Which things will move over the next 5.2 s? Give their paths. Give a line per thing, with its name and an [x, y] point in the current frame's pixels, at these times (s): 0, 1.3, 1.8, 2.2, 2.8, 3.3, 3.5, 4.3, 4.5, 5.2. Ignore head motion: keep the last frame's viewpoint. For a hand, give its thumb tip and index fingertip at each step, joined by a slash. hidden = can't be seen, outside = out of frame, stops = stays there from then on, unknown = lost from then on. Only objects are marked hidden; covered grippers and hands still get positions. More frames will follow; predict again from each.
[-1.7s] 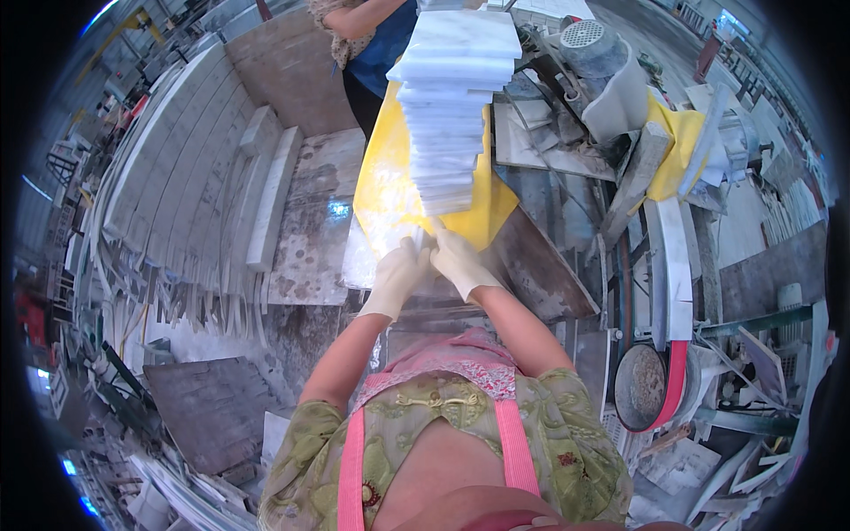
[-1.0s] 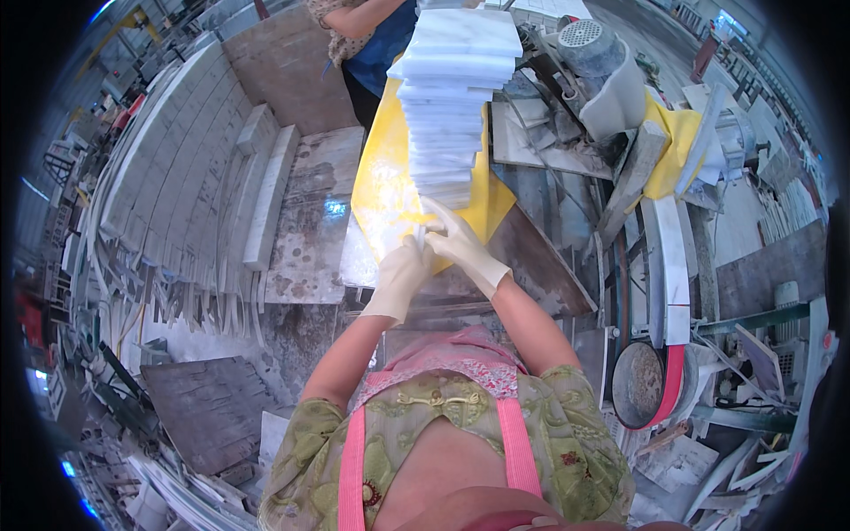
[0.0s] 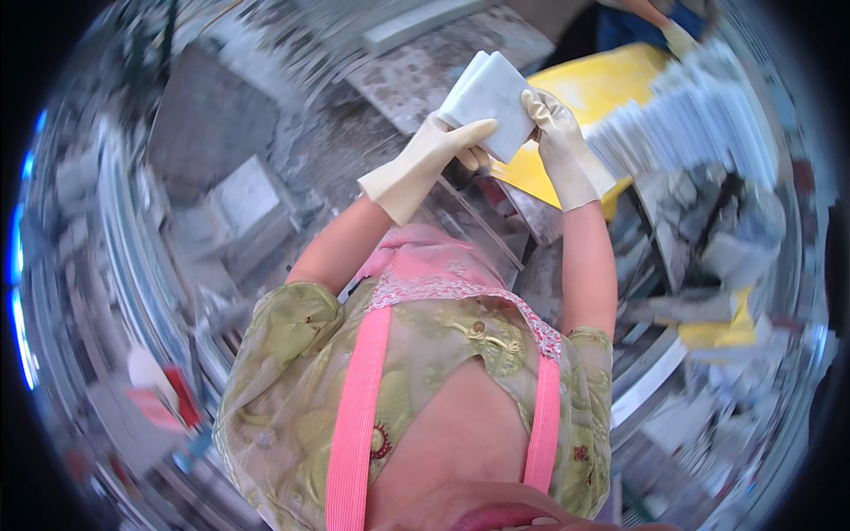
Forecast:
small stack of white marble tiles: [489, 104] [190, 314] [420, 151] [516, 154] [532, 144] [538, 151] [533, 147] [513, 128] [517, 130] [531, 146]
white marble tile: hidden hidden hidden [578, 438] [570, 437] [571, 440] [573, 442] [587, 426] [596, 419] [561, 186]
left hand: [493, 127]/[492, 126] [184, 303]/[202, 291] [413, 162]/[411, 166] [527, 161]/[509, 153] [553, 143]/[536, 115] [559, 152]/[542, 123] [555, 149]/[541, 120] [526, 132]/[510, 119] [530, 142]/[511, 127] [551, 148]/[523, 146]
right hand: [528, 93]/[511, 100] [509, 169]/[491, 163] [538, 219]/[528, 207] [578, 426]/[583, 433] [554, 430]/[565, 452] [554, 437]/[566, 449] [552, 437]/[576, 452] [567, 425]/[599, 428] [577, 419]/[606, 421] [561, 184]/[556, 188]

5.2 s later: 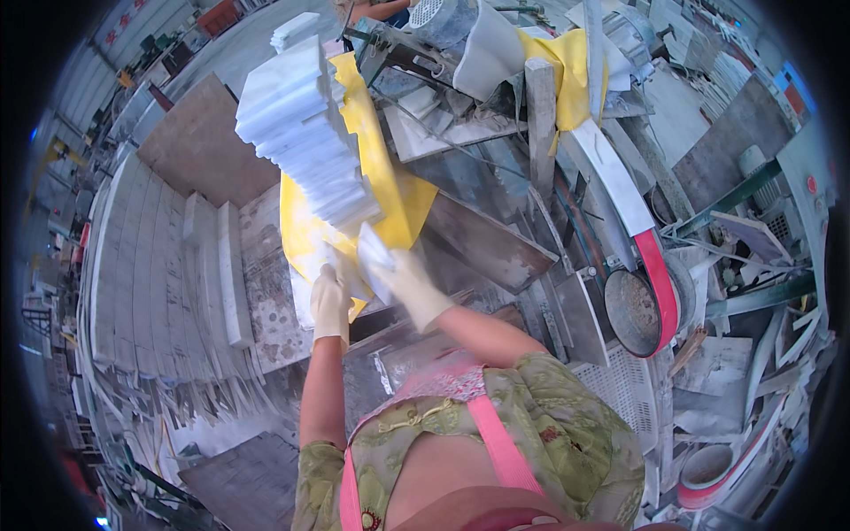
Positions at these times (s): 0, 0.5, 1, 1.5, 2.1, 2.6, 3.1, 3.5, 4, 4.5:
left hand: [340, 260]/[339, 279] [357, 259]/[342, 275] [354, 271]/[334, 282] [354, 273]/[336, 287] [361, 267]/[341, 281] [360, 267]/[343, 283] [364, 268]/[348, 283] [361, 281]/[342, 295] [353, 274]/[338, 297] [358, 292]/[334, 294]
right hand: [371, 262]/[379, 262] [352, 315]/[360, 273] [365, 325]/[337, 250] [368, 321]/[339, 240] [350, 267]/[339, 252] [369, 311]/[338, 246] [367, 310]/[340, 242] [360, 321]/[338, 246] [364, 325]/[346, 249] [356, 323]/[341, 253]

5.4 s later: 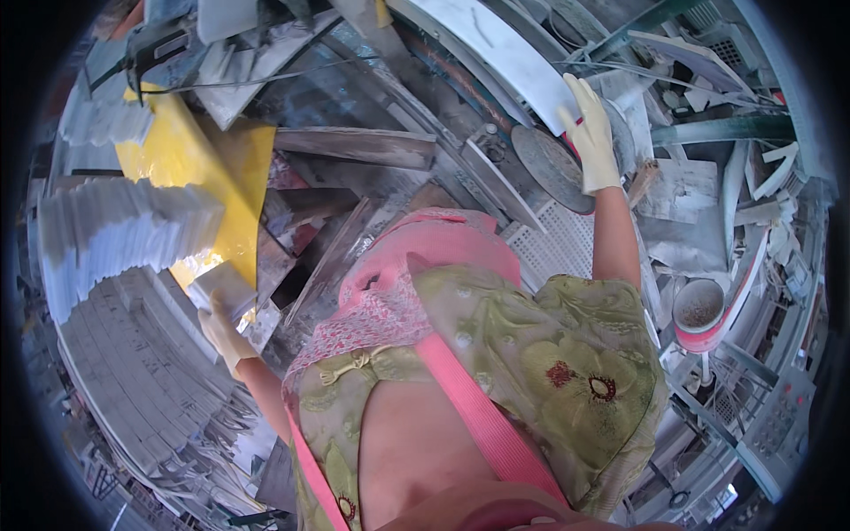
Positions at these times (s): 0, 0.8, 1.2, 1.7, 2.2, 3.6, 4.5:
white marble tile: [555, 104] [530, 78] [532, 70] [248, 238] hidden hidden hidden
white marble tile: hidden hidden hidden hidden hidden [506, 52] [475, 20]
left hand: [214, 289]/[212, 297] [212, 295]/[219, 301] [214, 295]/[218, 306] [215, 290]/[229, 303] [218, 276]/[221, 293] [208, 293]/[201, 305] [216, 288]/[210, 280]
right hand: [554, 109]/[559, 80] [528, 103]/[521, 63] [530, 87]/[526, 55] [246, 247]/[243, 236] [233, 311]/[222, 275] [507, 70]/[503, 37] [456, 21]/[472, 15]

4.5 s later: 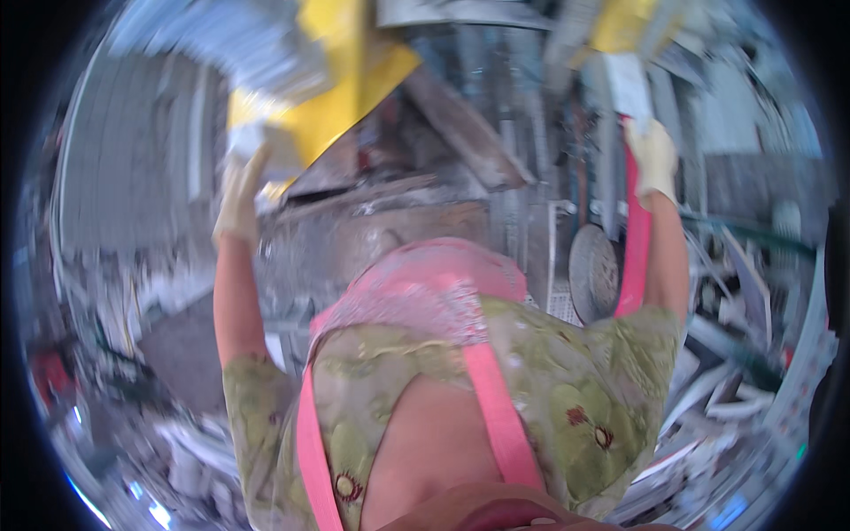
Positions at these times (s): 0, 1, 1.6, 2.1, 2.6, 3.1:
left hand: [267, 145]/[263, 133] [265, 143]/[259, 139] [271, 156]/[266, 154] [279, 137]/[253, 166] [276, 150]/[243, 147] [277, 159]/[236, 150]
right hand: [629, 119]/[641, 124] [292, 179]/[304, 121] [302, 178]/[292, 120] [302, 185]/[294, 129] [285, 137]/[278, 113] [268, 157]/[265, 116]

